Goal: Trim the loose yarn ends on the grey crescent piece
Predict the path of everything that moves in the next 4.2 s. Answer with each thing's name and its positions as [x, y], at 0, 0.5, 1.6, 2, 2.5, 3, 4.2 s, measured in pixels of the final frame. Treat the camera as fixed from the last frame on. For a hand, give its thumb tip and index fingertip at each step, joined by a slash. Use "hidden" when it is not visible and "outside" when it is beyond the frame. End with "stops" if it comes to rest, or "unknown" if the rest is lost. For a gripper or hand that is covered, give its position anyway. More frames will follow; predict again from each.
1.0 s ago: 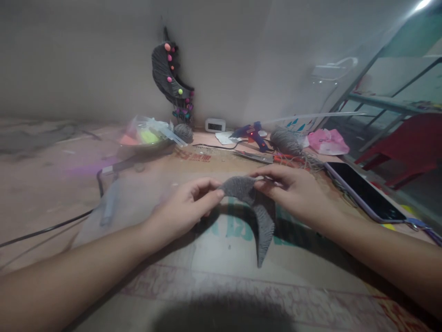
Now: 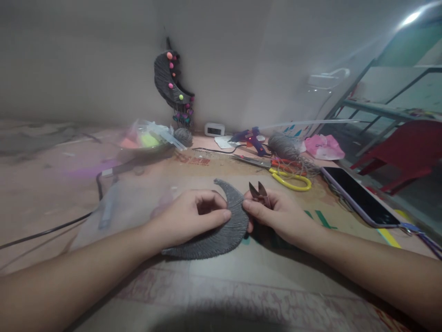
grey yarn-wrapped crescent: [227, 237] [225, 240] [222, 242] [221, 247] [219, 248] [220, 249] [220, 253]
small dark thread snips: [261, 196] [259, 199] [257, 192] [242, 205] stops
left hand: [233, 213]/[225, 218] [229, 200]/[221, 219] [231, 209]/[225, 219] [230, 211]/[224, 227] [229, 215]/[218, 229] [228, 214]/[219, 229] [228, 220]/[221, 232]
right hand: [237, 205]/[244, 213] [236, 210]/[243, 219] [254, 196]/[241, 189] [247, 207]/[238, 199] stops

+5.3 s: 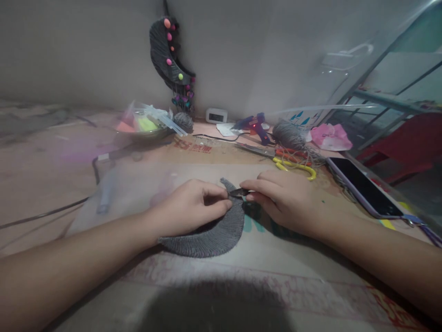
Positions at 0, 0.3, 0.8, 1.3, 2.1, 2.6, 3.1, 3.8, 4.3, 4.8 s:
small dark thread snips: [244, 193] [246, 191] [244, 193] [243, 192] [253, 184] [246, 191] stops
right hand: [250, 193]/[242, 188] [252, 192]/[243, 188] [250, 194]/[242, 188] [250, 193]/[244, 188] [256, 187]/[247, 180] [252, 194]/[244, 187] stops

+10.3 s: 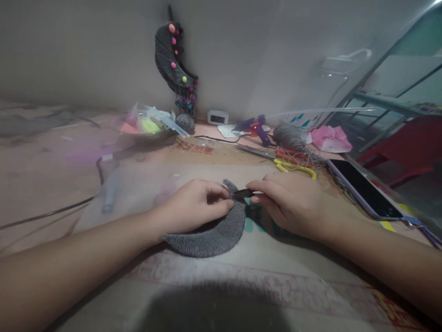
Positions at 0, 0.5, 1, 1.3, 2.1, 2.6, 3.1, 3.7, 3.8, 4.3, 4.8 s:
right hand: [254, 195]/[250, 190] [253, 195]/[248, 190] [253, 195]/[249, 191] [254, 195]/[248, 190] [253, 197]/[247, 193] [251, 196]/[248, 193] [254, 198]/[248, 191] [250, 199]/[246, 194] [250, 198]/[246, 193] [254, 195]/[248, 189] [245, 201]/[245, 191]

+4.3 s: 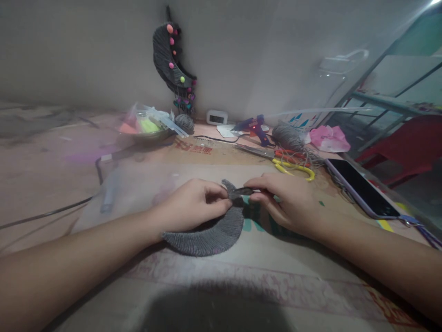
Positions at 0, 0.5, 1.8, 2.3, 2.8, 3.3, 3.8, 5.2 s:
left hand: [231, 204]/[227, 214] [234, 201]/[226, 212] [229, 200]/[229, 211] [225, 204]/[218, 216] [224, 205]/[223, 216] stops
right hand: [252, 194]/[246, 189] [243, 200]/[243, 190] [253, 199]/[242, 183] [248, 195]/[241, 186] stops

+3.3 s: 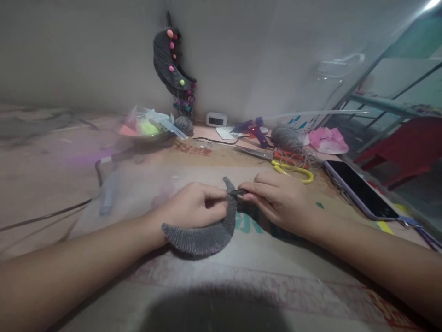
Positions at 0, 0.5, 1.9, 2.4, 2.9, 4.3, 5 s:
left hand: [222, 208]/[222, 218] [223, 207]/[223, 218] [223, 207]/[225, 218] [223, 208]/[221, 220] [224, 207]/[227, 218] [224, 206]/[231, 215] [223, 206]/[225, 218]

